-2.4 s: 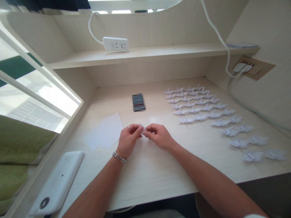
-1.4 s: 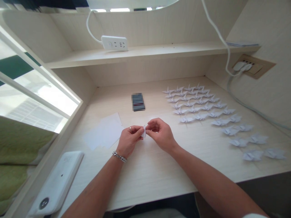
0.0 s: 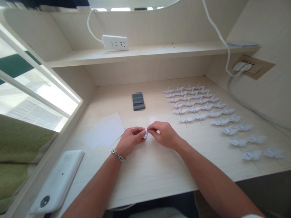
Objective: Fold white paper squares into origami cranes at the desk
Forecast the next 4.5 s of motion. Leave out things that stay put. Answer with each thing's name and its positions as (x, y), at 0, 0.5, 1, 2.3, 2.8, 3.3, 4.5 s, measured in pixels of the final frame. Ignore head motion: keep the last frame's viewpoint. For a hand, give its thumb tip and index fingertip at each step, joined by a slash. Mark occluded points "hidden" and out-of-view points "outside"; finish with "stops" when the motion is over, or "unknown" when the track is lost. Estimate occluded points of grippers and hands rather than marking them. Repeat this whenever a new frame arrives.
white origami crane: (146, 133) (146, 133) (145, 135) (144, 131) (144, 128) (143, 127) (143, 127)
left hand: (149, 132)/(147, 132) (148, 132)/(145, 133) (148, 132)/(145, 135) (146, 131)/(145, 132) (145, 128)/(145, 128) stops
right hand: (150, 131)/(147, 132) (150, 130)/(148, 133) (150, 133)/(149, 135) (148, 130)/(147, 133) (149, 129)/(144, 129) (147, 129)/(146, 130) (145, 128)/(145, 127)

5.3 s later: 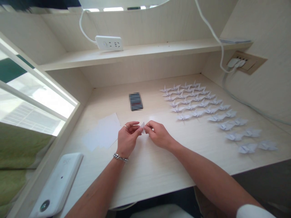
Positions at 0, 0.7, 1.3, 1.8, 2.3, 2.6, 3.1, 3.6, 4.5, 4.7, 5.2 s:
white origami crane: (142, 128) (143, 130) (143, 132) (142, 128) (144, 130) (143, 133) (143, 133) (144, 134) (142, 127) stops
left hand: (144, 128)/(139, 124) (143, 132)/(139, 130) (142, 129)/(142, 132) (140, 127)/(139, 126) (142, 130)/(141, 131) (142, 132)/(140, 133) (143, 132)/(141, 138) (144, 132)/(141, 139) (139, 126)/(139, 133) stops
right hand: (145, 127)/(145, 132) (143, 127)/(145, 131) (143, 128)/(144, 129) (145, 126)/(146, 128) (145, 131)/(147, 136) (143, 133)/(146, 137) (143, 132)/(147, 137) (142, 133)/(147, 139) (146, 126)/(148, 131) stops

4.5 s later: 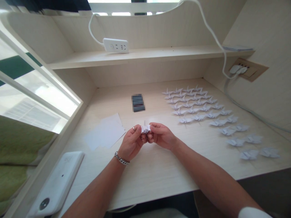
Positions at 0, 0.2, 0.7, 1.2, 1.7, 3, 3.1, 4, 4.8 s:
white origami crane: (145, 128) (145, 128) (146, 128) (147, 130) (147, 129) (148, 123) (149, 122) (164, 121) (203, 126)
left hand: (142, 127)/(142, 134) (142, 127)/(142, 134) (142, 127)/(142, 134) (145, 128)/(144, 135) (144, 129)/(143, 135) (146, 129)/(144, 134) (146, 128)/(143, 135) (147, 131)/(144, 137) (150, 132)/(146, 136)
right hand: (149, 127)/(151, 132) (150, 127)/(151, 132) (150, 127)/(151, 132) (147, 131)/(149, 135) (149, 128)/(150, 133) (150, 125)/(151, 128) (151, 124)/(152, 128) (166, 123)/(165, 124) (208, 125)/(206, 126)

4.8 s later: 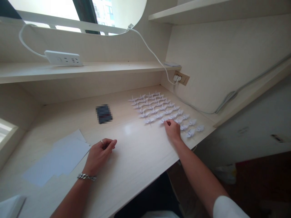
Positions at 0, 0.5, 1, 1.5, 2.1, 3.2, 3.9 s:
white paper square: hidden hidden hidden hidden hidden (63, 163) (91, 156)
left hand: (116, 141)/(114, 147) (117, 142)/(114, 147) (117, 142)/(114, 147) (117, 142)/(114, 147) (96, 155)/(96, 156) (63, 165)/(56, 164) (78, 151)/(78, 152)
right hand: (166, 121)/(165, 123) (165, 122)/(164, 123) (164, 123)/(165, 123) (163, 126)/(164, 129) (122, 140)/(127, 143) (114, 139)/(119, 143) (113, 139)/(113, 140)

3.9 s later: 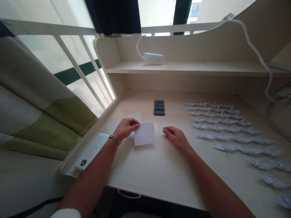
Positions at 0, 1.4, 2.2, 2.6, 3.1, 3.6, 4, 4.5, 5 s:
white paper square: (145, 134) (162, 134) (162, 135) (165, 142) (166, 141) (167, 141) (167, 142) (167, 141) (163, 137)
left hand: (140, 126)/(139, 126) (153, 128)/(151, 126) (156, 134)/(153, 130) (157, 138)/(156, 135) (159, 143)/(156, 142) (159, 143)/(156, 144) (160, 144)/(156, 149) (159, 142)/(155, 144) (153, 130)/(152, 130)
right hand: (164, 130)/(162, 131) (171, 133)/(172, 130) (171, 132)/(171, 130) (171, 133)/(168, 131) (172, 129)/(171, 129) (173, 131)/(171, 129) (173, 130)/(171, 130) (173, 131)/(171, 130) (174, 139)/(171, 137)

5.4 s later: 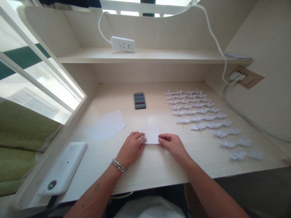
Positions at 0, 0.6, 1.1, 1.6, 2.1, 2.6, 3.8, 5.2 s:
left hand: (145, 144)/(148, 142) (147, 143)/(147, 144) (146, 134)/(143, 134) stops
right hand: (158, 139)/(158, 137) (159, 142)/(159, 144) (160, 137)/(161, 136) (160, 136)/(164, 137) stops

